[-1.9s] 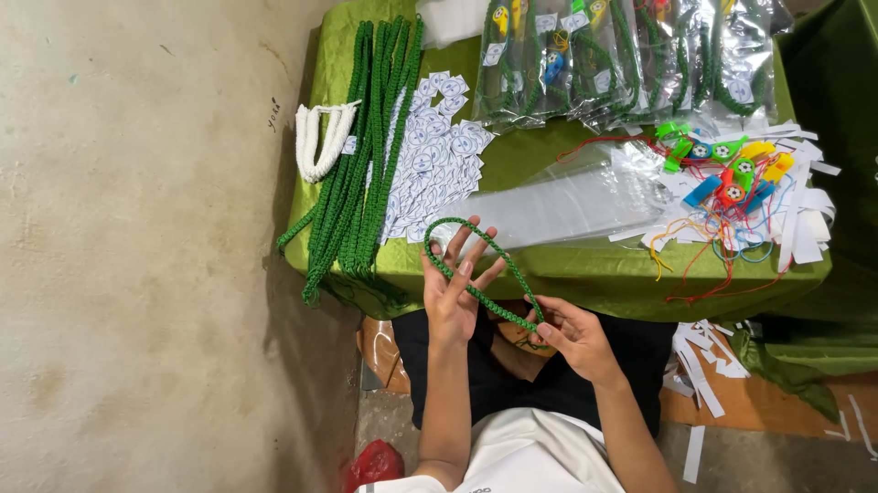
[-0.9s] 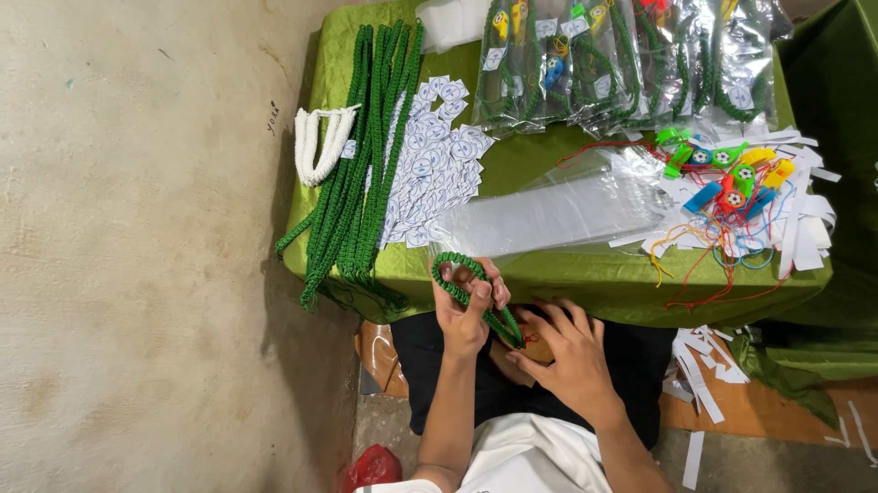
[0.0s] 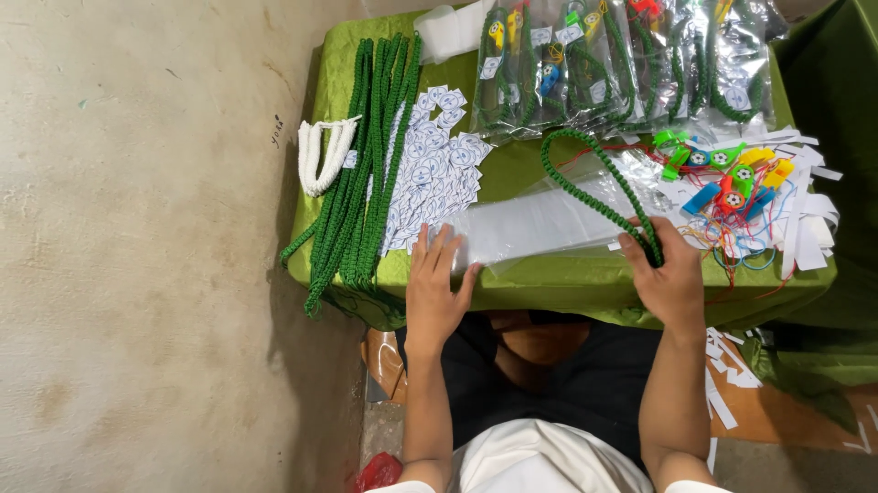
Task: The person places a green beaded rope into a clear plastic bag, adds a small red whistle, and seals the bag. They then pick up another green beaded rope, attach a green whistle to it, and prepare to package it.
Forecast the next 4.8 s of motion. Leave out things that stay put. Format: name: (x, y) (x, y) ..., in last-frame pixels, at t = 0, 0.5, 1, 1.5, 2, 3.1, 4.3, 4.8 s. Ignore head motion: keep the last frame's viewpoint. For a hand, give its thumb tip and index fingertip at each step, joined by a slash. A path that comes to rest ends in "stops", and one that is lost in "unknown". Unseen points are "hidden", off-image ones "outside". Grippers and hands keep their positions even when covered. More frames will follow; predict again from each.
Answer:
green braided rope loop: (604, 189) (603, 192) (622, 168) (682, 203) (567, 288) (639, 258) (557, 304) (556, 284)
clear plastic bag: (549, 223) (545, 232) (524, 248) (460, 277) (465, 280) (508, 303) (555, 357) (528, 346)
left hand: (480, 264)/(463, 239) (474, 273)/(470, 258) (450, 264)/(462, 266) (483, 301)/(493, 289) (512, 293)/(507, 269) (465, 274)/(445, 246) (542, 380)/(530, 305) (520, 331)/(521, 325)
right hand: (619, 236)/(625, 229) (628, 231)/(627, 225) (648, 228)/(634, 226) (661, 279)/(647, 272) (613, 322)/(599, 319) (583, 317)/(614, 318) (577, 353)/(592, 354) (605, 318)/(596, 307)

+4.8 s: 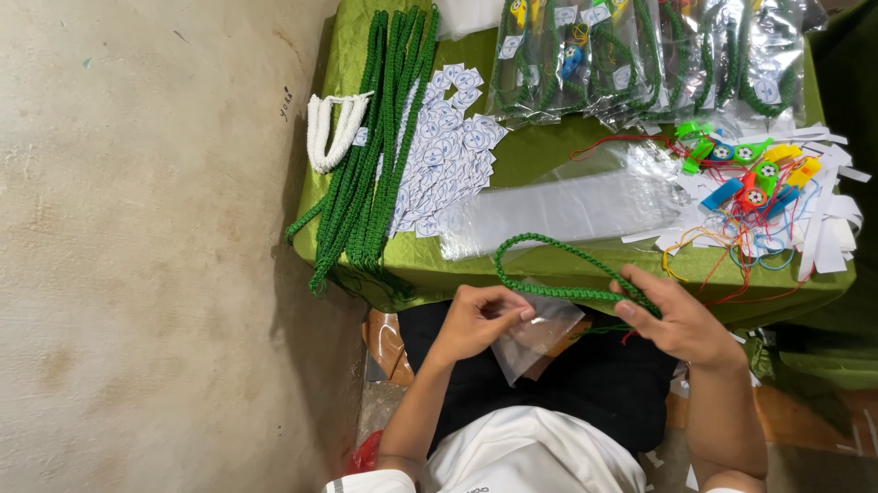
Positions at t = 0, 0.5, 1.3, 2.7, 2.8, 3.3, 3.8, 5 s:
green braided rope loop: (569, 271) (605, 289) (602, 284) (598, 297) (599, 299) (570, 305) (555, 298) (537, 298)
red whistle: hidden hidden hidden hidden hidden hidden (599, 263) (563, 272)
clear plastic bag: (535, 333) (511, 304) (513, 313) (505, 317) (505, 320) (533, 333) (547, 331) (544, 302)
left hand: (530, 317)/(531, 312) (513, 306)/(510, 292) (511, 312)/(511, 308) (513, 311)/(513, 290) (516, 310)/(515, 291) (541, 315)/(542, 303) (550, 294)/(551, 279) (552, 274)/(555, 253)
right hand: (618, 308)/(609, 296) (663, 295)/(656, 299) (655, 292)/(652, 287) (645, 297)/(647, 288) (644, 297)/(644, 289) (615, 316)/(582, 282) (604, 281)/(564, 234) (580, 283)/(572, 248)

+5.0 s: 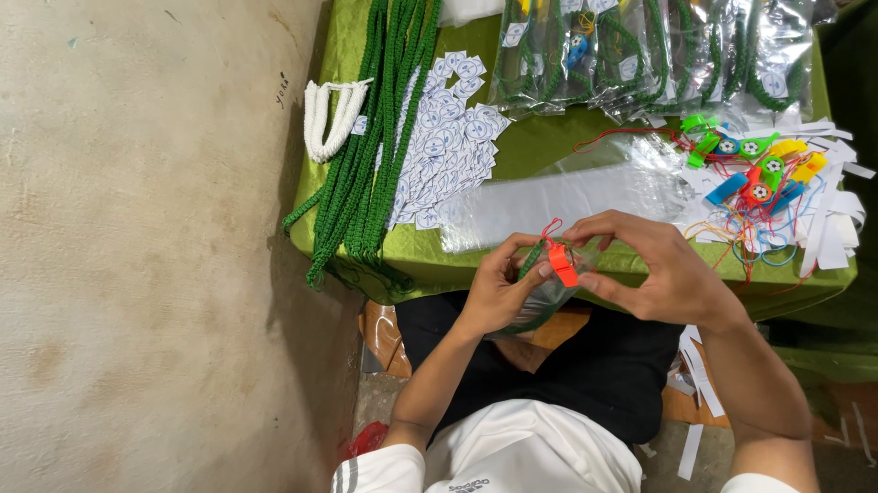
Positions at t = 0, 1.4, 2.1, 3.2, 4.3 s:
green braided rope loop: (535, 290) (566, 43) (548, 10) (530, 22) (531, 25)
red whistle: (562, 264) outside outside outside outside
clear plastic bag: (542, 294) (561, 51) (545, 17) (531, 33) (532, 31)
left hand: (551, 265)/(554, 245) outside outside outside outside
right hand: (579, 275)/(571, 240) outside outside outside outside

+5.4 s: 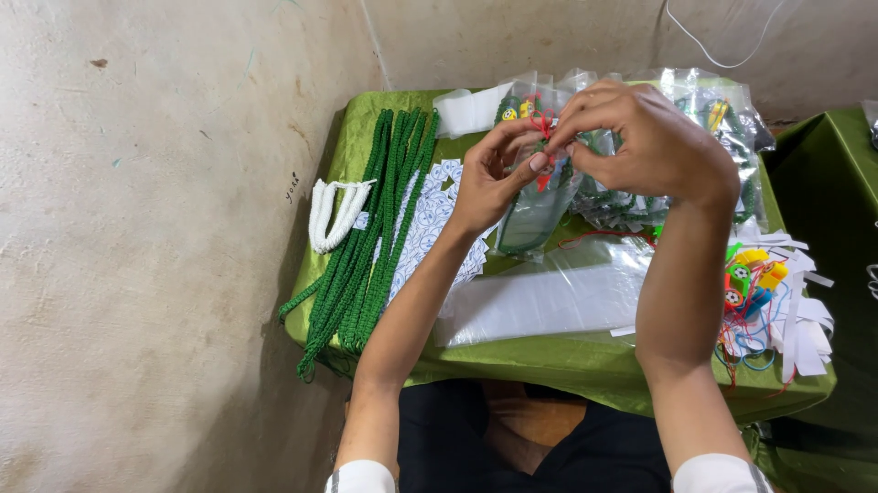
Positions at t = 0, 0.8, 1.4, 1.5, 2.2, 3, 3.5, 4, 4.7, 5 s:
green braided rope loop: (535, 196) (536, 195) (547, 196) (555, 196) (553, 196) (544, 198) stops
red whistle: (543, 167) (537, 166) (559, 167) (567, 168) (570, 172) (553, 173) (552, 173) (563, 178) (557, 181) (555, 184)
clear plastic bag: (535, 196) (536, 187) (550, 185) (557, 185) (556, 183) (547, 187) stops
left hand: (546, 164)/(545, 127) (559, 206)/(566, 187) (567, 210)/(575, 188) (567, 211)/(571, 201) (569, 209)/(574, 194) (562, 207)/(563, 195) (563, 204)/(564, 195) (567, 213)/(569, 200) (560, 209)/(563, 198) (561, 213)/(553, 206)
right hand: (578, 155)/(557, 149) (584, 181)/(533, 110) (618, 70)/(607, 53) (615, 71)/(605, 56) (596, 78)/(600, 62) (585, 101)/(580, 63) (590, 128)/(572, 100) (608, 116)/(586, 87) (608, 163)/(572, 103) (598, 166)/(563, 125)

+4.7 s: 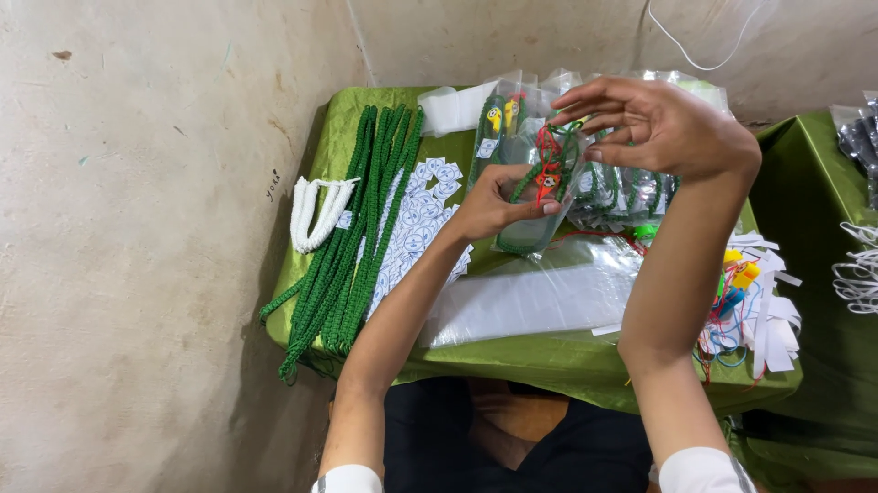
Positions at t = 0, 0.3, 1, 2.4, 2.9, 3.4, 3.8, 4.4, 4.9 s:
red whistle: (547, 182) (546, 186) (543, 188) (539, 186) (545, 188) (552, 192) (559, 177) (550, 168) (546, 160)
left hand: (551, 211)/(553, 199) (552, 214)/(544, 207) (547, 210)/(551, 190) (547, 199)/(539, 199) (547, 207)/(542, 193) (550, 207)/(555, 188) (548, 207)/(550, 193) (541, 202)/(542, 187) (539, 198)/(542, 178)
right hand: (598, 165)/(563, 104) (588, 168)/(554, 126) (589, 159)/(550, 161) (542, 167)/(546, 145) (546, 155)/(552, 165) (548, 185)/(549, 152) (557, 156)/(559, 138) (569, 114)/(573, 129) (567, 131)/(567, 128)

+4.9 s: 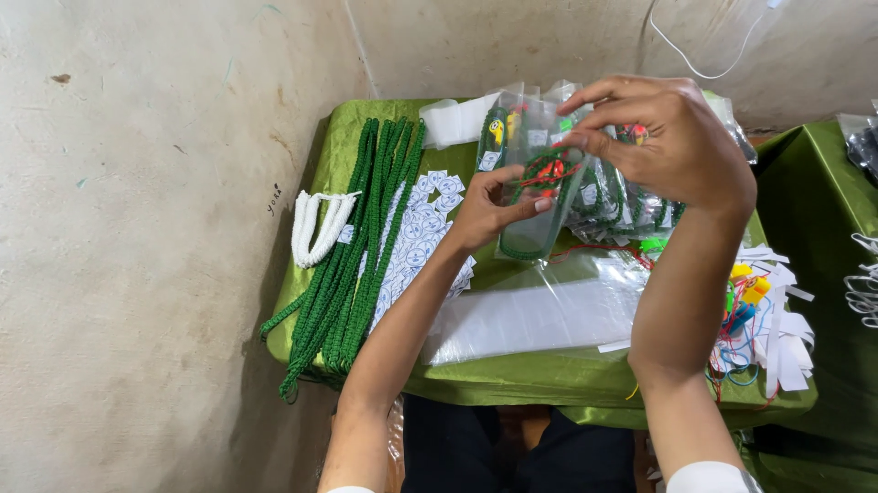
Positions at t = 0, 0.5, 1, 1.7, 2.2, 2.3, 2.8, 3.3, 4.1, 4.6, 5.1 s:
green braided rope loop: (538, 200) (551, 183) (541, 196) (549, 202) (540, 200) (540, 200) (540, 172) (544, 173) (586, 188) (587, 191) (604, 202)
red whistle: (551, 171) (566, 149) (544, 169) (555, 175) (551, 172) (551, 172) (546, 141) (552, 140) (608, 153) (611, 158) (635, 169)
clear plastic bag: (542, 181) (552, 171) (543, 181) (550, 189) (542, 188) (542, 188) (539, 159) (546, 154) (600, 165) (603, 170) (623, 181)
left hand: (544, 209)/(546, 189) (558, 222)/(562, 188) (556, 214)/(561, 194) (564, 235)/(564, 214) (558, 236)/(557, 216) (558, 236)/(557, 216) (553, 226)/(556, 206) (555, 225)/(560, 205) (573, 238)/(572, 243) (575, 240)/(577, 242) (577, 252)/(593, 237)
right hand: (573, 143)/(573, 140) (562, 129)/(568, 133) (606, 79)/(599, 95) (568, 148)/(574, 137) (563, 143)/(564, 132) (563, 143)/(564, 131) (557, 109)/(554, 99) (541, 54)/(512, 72) (444, 190)/(437, 179) (446, 190)/(441, 177) (455, 194)/(442, 174)

